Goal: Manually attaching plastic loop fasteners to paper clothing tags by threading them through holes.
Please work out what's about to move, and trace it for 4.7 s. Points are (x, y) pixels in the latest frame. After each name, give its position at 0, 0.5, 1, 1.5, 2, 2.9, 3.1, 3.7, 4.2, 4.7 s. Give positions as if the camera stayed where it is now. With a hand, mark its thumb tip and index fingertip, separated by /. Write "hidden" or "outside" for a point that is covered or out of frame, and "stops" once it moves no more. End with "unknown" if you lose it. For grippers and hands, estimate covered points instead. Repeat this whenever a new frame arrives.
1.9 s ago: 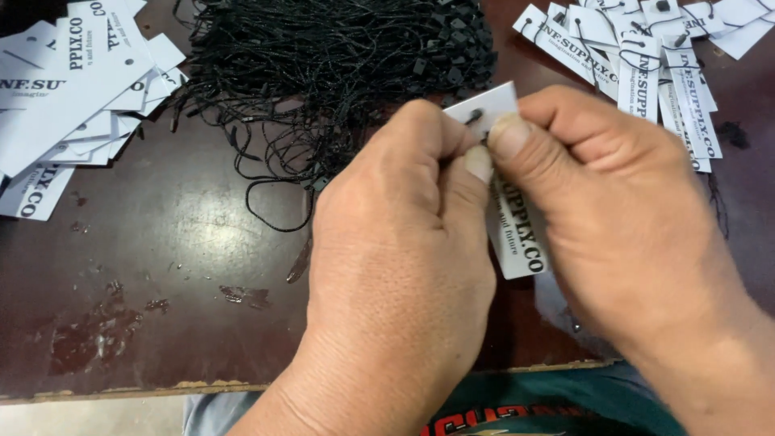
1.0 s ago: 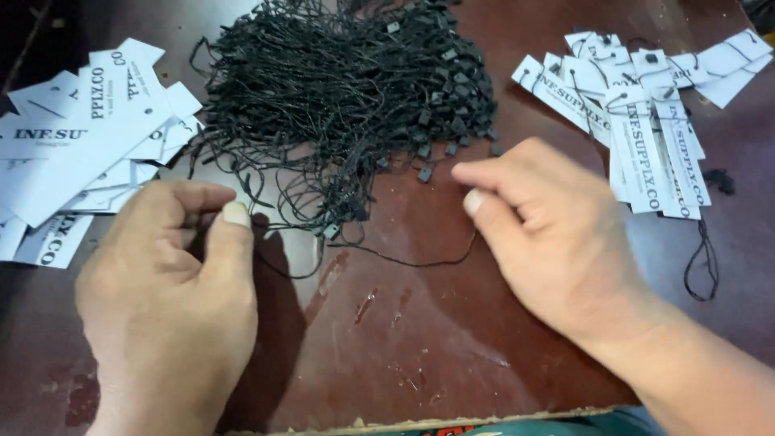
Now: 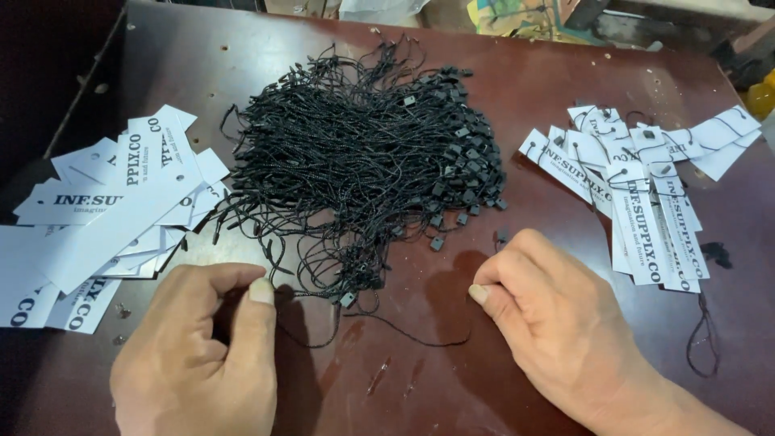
black loop fastener: (436, 344) (445, 354) (448, 381) (449, 381) (475, 375) (569, 252) (529, 265) (452, 303) (433, 310) (433, 280)
left hand: (255, 285)/(261, 275) (365, 307)/(368, 301) (348, 314)/(354, 295) (381, 337)/(387, 358) (416, 327)/(427, 317) (480, 279)/(473, 293) (389, 255)/(395, 276) (445, 293)/(425, 336) (420, 290)/(383, 355) (380, 283)/(376, 311)
right hand: (483, 283)/(487, 294) (505, 271)/(485, 245) (542, 270)/(534, 249) (495, 293)/(486, 252) (502, 327)/(513, 334) (675, 213)/(671, 206) (684, 270)/(683, 258) (449, 340)/(427, 292) (424, 319)/(428, 322) (435, 282)/(435, 279)

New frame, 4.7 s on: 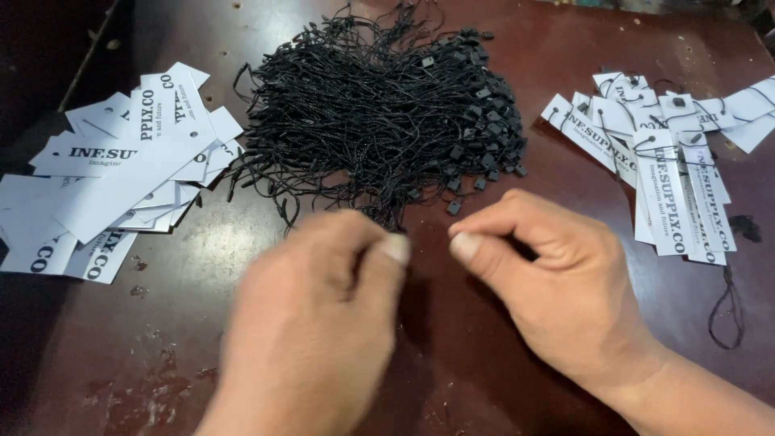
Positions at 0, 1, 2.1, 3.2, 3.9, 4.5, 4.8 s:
black loop fastener: (452, 240) (461, 233) (478, 224) (489, 237) (417, 171) (512, 225) (509, 215)
white paper clothing tag: (136, 177) (296, 205) (460, 268) (517, 299) (543, 250) (564, 292) (524, 231)
left hand: (397, 242)/(392, 272) (266, 122)/(278, 76) (471, 282)/(489, 194) (458, 223)/(452, 254) (333, 174)/(343, 193) (504, 238)/(484, 241) (476, 199)/(473, 234)
right hand: (454, 242)/(454, 239) (463, 238)/(459, 247) (478, 229)/(481, 241) (491, 236)/(474, 229) (549, 192)/(537, 196) (549, 216)/(496, 237) (485, 256)/(509, 197)

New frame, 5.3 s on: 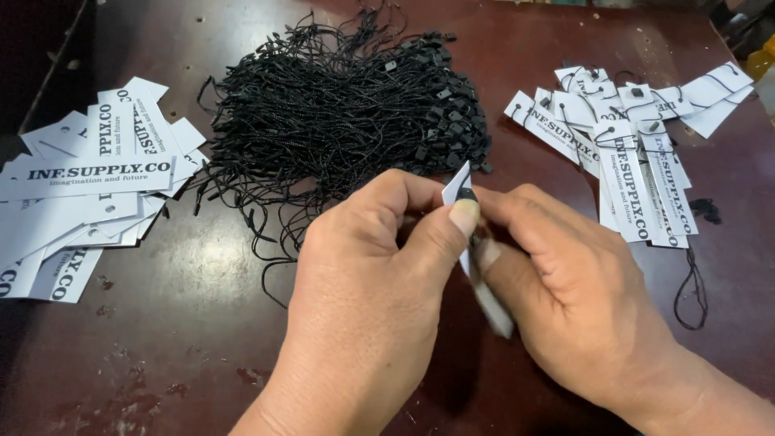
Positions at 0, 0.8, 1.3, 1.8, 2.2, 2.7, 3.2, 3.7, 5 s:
black loop fastener: (466, 196) (537, 212) (506, 216) (504, 208) (493, 211) (471, 180) (506, 176) (496, 202) (648, 145)
white paper clothing tag: (477, 254) (519, 194) (493, 212) (499, 203) (498, 220) (503, 211) (531, 204) (506, 230) (653, 188)
left hand: (459, 207)/(467, 230) (443, 202)/(458, 212) (462, 180)/(422, 145) (467, 171)/(444, 159) (469, 179)/(465, 186) (464, 194)/(480, 221) (480, 211)/(476, 249) (483, 220)/(473, 243) (251, 233)/(250, 219)
right hand: (487, 244)/(459, 198) (513, 221)/(487, 224) (512, 240)/(493, 185) (524, 231)/(503, 189) (532, 225)/(506, 192) (522, 211)/(492, 188) (557, 188)/(531, 198) (508, 230)/(487, 252) (686, 133)/(714, 84)

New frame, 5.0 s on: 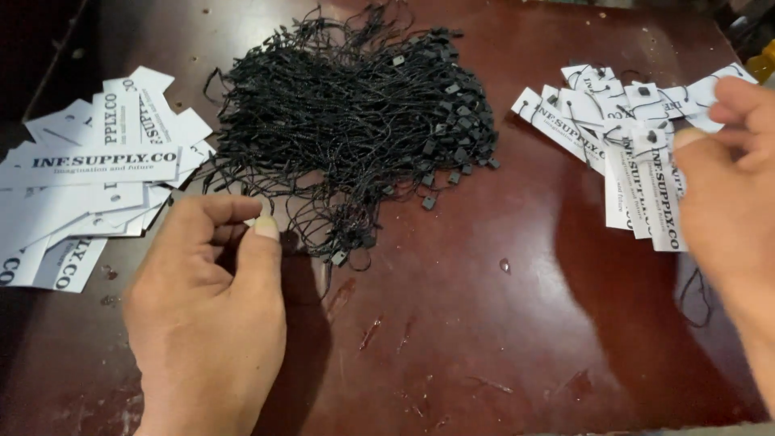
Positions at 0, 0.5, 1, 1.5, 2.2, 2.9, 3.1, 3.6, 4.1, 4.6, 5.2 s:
black loop fastener: hidden hidden (400, 216) (409, 220) (415, 220) (469, 218) (489, 201) (434, 203) (474, 213) (456, 241) (474, 270)
left hand: (258, 228)/(258, 215) (264, 235)/(269, 219) (271, 237)/(279, 223) (272, 234)/(279, 220) (277, 236)/(280, 225) (437, 243)/(486, 165) (460, 216)/(466, 216) (408, 171)/(413, 192) (458, 225)/(436, 256) (414, 237)/(426, 237) (456, 227)/(444, 231)
right hand: (691, 136)/(718, 88) (412, 231)/(392, 188) (432, 232)/(422, 219) (443, 220)/(443, 223) (457, 223)/(472, 233) (485, 231)/(491, 214) (516, 194)/(536, 170) (522, 260)/(505, 216) (483, 186)/(444, 237) (482, 225)/(478, 244) (475, 216)/(454, 248)

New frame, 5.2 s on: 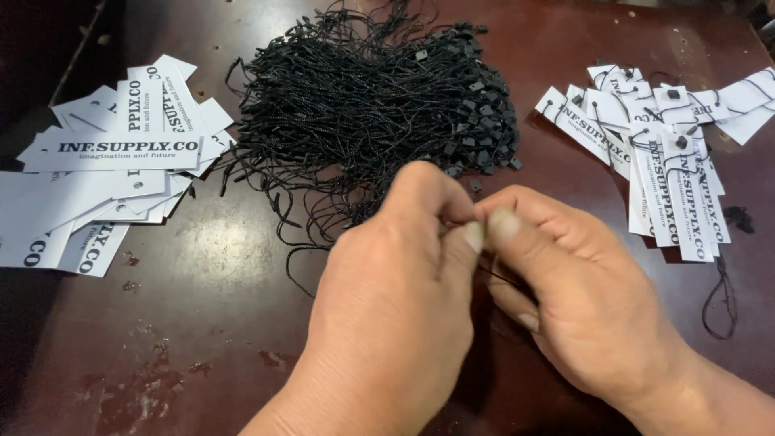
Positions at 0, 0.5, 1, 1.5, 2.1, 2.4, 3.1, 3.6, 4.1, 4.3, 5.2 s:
black loop fastener: (490, 269) (445, 251) (443, 246) (442, 248) (443, 247) (510, 312) hidden hidden (501, 316) (512, 314) (528, 347)
white paper clothing tag: (115, 150) (115, 150) (132, 151) (127, 152) (105, 87) (296, 170) (480, 266) (518, 294) (459, 234) (467, 244) (494, 317)
left hand: (473, 225)/(460, 228) (425, 236)/(429, 233) (66, 184)/(85, 143) (112, 174)/(86, 122) (35, 88)/(21, 95) (232, 170)/(225, 108) (429, 160)/(415, 164) (461, 212)/(466, 199) (465, 246)/(478, 218) (462, 262)/(479, 232) (482, 232)/(489, 255)
right hand: (494, 214)/(470, 246) (448, 249)/(455, 269) (453, 247)/(459, 263) (451, 248)/(456, 267) (452, 246)/(459, 265) (482, 225)/(487, 240) (482, 234)/(489, 246) (487, 227)/(491, 241) (473, 225)/(476, 242) (463, 236)/(477, 258) (507, 215)/(506, 250)

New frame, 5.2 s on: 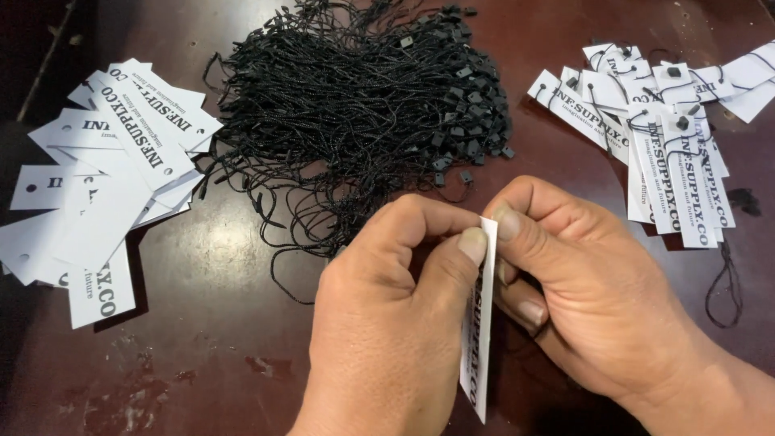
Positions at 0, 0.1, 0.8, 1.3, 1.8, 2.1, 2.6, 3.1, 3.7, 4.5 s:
black loop fastener: (521, 345) (508, 324) (423, 181) (475, 224) (494, 215) (477, 208) (525, 220) (520, 218) (557, 209) (521, 219)
white paper clothing tag: (480, 317) (484, 313) (520, 256) (583, 265) (549, 291) (499, 232) (542, 266) (535, 242) (557, 226) (529, 223)
left hand: (470, 228)/(478, 251) (467, 235)/(467, 249) (330, 165)/(342, 194) (369, 217)/(369, 230) (484, 236)/(491, 235) (477, 238)/(483, 244) (520, 246)/(511, 271) (511, 221)/(494, 212) (523, 210)/(501, 209) (562, 200)/(551, 217)
right hand: (495, 208)/(496, 245) (488, 212)/(486, 246) (517, 205)/(506, 206) (563, 176)/(536, 184) (505, 212)/(486, 242) (490, 257)/(470, 216) (521, 250)/(522, 224) (557, 214)/(529, 190) (567, 223)/(552, 268) (561, 204)/(563, 242)

